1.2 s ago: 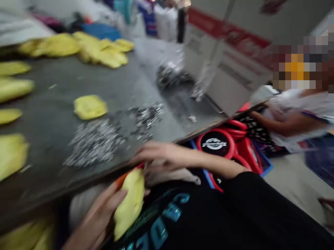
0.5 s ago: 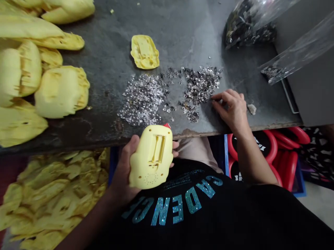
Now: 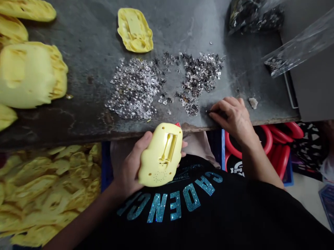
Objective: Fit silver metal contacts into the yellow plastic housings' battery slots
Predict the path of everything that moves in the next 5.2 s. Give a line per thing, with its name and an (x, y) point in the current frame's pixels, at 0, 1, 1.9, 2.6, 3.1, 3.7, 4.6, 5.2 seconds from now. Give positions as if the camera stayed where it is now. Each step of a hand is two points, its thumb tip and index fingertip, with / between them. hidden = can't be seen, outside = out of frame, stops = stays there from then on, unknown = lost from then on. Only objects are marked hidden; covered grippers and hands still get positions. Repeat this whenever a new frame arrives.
yellow plastic housing: (161, 155) (167, 161) (170, 161) (176, 169) (176, 175) (176, 174) (174, 177) (176, 177)
silver metal contact: (207, 111) (215, 110) (216, 107) (182, 149) (183, 157) (183, 156) hidden hidden
left hand: (151, 130)/(176, 131) (160, 136)/(182, 137) (162, 136)/(183, 137) (167, 144)/(193, 146) (168, 152)/(195, 151) (167, 150)/(194, 143) (169, 178)/(173, 146) (156, 195)/(169, 158)
right hand: (211, 112)/(211, 112) (218, 115)/(216, 109) (220, 110)/(218, 107) (187, 161)/(184, 154) (190, 163)/(182, 162) (192, 157)/(180, 154) (184, 160)/(180, 153) (181, 161)/(182, 145)

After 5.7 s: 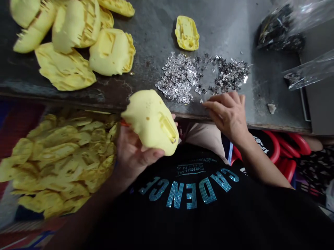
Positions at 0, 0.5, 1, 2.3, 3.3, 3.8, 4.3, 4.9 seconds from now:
yellow plastic housing: (152, 122) (163, 126) (173, 128) (195, 140) (206, 150) (206, 146) (206, 144) (201, 135)
silver metal contact: (201, 101) (201, 113) (203, 118) (203, 135) (213, 145) (212, 142) hidden hidden
left hand: (155, 152)/(144, 111) (164, 141)/(164, 115) (169, 137)/(178, 120) (184, 135)/(203, 131) (204, 147)/(214, 144) (205, 147)/(204, 126) (205, 151)/(204, 137) (198, 139)/(198, 124)
right hand: (202, 112)/(197, 110) (204, 114)/(201, 114) (204, 118)/(205, 117) (208, 141)/(203, 138) (207, 148)/(216, 138) (208, 143)/(204, 126) (210, 140)/(213, 123) (216, 123)/(214, 113)

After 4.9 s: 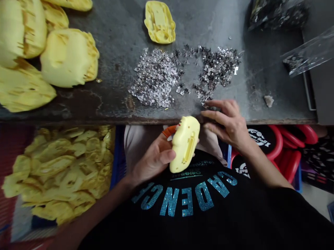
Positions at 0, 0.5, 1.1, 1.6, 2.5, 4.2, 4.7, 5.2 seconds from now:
yellow plastic housing: (184, 144) (171, 138) (175, 141) (178, 149) (177, 158) hidden hidden hidden
yellow plastic housing: (160, 22) (160, 22) (160, 22) (160, 22) (160, 22) (160, 22) outside (166, 166)
silver metal contact: hidden (210, 101) (198, 118) (185, 136) (182, 147) hidden hidden hidden
left hand: (178, 152)/(183, 130) (164, 141)/(174, 128) (157, 137)/(185, 129) (163, 148)/(190, 131) (165, 154)/(189, 146) unknown
right hand: (205, 126)/(201, 115) (211, 106)/(210, 105) (200, 119)/(199, 116) (189, 143)/(191, 138) (198, 149)/(190, 143) (166, 49)/(157, 34) (155, 21)/(151, 23) (201, 156)/(189, 153)

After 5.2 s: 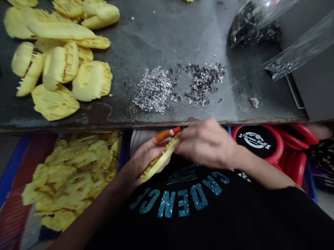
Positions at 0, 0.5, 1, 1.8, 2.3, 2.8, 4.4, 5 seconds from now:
yellow plastic housing: (159, 160) (166, 172) (161, 149) (164, 148) (176, 153) (175, 158) (178, 159) (181, 150)
silver metal contact: hidden hidden (206, 108) (212, 106) (186, 128) (179, 136) (182, 140) hidden
left hand: (171, 151)/(177, 135) (166, 192)/(181, 159) (158, 136)/(176, 132) (157, 127)/(179, 131) (166, 132)/(187, 133) (166, 137)/(187, 139) (172, 138)/(189, 140) (177, 147)/(184, 128)
right hand: (187, 149)/(177, 146) (210, 106)/(207, 103) (207, 109)/(207, 108) (216, 107)/(212, 106) (190, 134)/(189, 133) (184, 143)/(180, 138) (194, 141)/(182, 140) (187, 138)/(186, 130)

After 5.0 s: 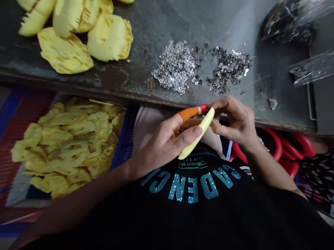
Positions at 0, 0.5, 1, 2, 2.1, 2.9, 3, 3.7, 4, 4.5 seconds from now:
yellow plastic housing: (197, 133) (201, 130) (170, 105) (183, 120) (184, 121) (190, 132) (191, 132) (192, 128) (195, 130) (187, 123)
silver metal contact: hidden hidden hidden (229, 101) (230, 102) (199, 120) (198, 121) (200, 123) hidden hidden
left hand: (201, 128)/(205, 112) (189, 124)/(198, 114) (179, 124)/(171, 83) (165, 105)/(190, 108) (166, 105)/(192, 110) (188, 117)/(203, 114) (189, 116)/(203, 114) (188, 117)/(198, 112) (193, 139)/(194, 115) (182, 133)/(183, 121)
right hand: (207, 123)/(208, 114) (208, 124)/(212, 114) (228, 109)/(224, 108) (230, 102)/(227, 100) (229, 103)/(228, 100) (203, 127)/(200, 126) (202, 128)/(200, 126) (204, 126)/(201, 117) (196, 129)/(197, 107) (191, 123)/(195, 102)

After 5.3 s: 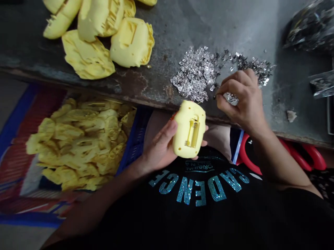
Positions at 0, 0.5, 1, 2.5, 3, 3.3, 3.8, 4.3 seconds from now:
yellow plastic housing: (189, 129) (207, 145) (209, 145) (210, 151) (198, 144) (116, 133) hidden hidden
yellow plastic housing: (130, 42) (130, 42) (130, 42) (130, 42) (130, 42) (130, 42) (133, 49) (155, 137)
silver metal contact: (214, 97) (216, 133) (215, 134) hidden hidden hidden hidden hidden
left hand: (176, 118)/(197, 117) (201, 135)/(214, 122) (207, 139)/(211, 121) (214, 167)/(209, 128) (194, 167)/(195, 145) (99, 140)/(109, 130) (120, 130)/(125, 125) (147, 112)/(167, 120)
right hand: (212, 94)/(215, 99) (219, 133)/(218, 135) (214, 138)/(216, 136) (212, 148)/(214, 125) (197, 146)/(208, 120) (153, 104)/(145, 93) (154, 55)/(142, 46) (170, 143)/(167, 139)

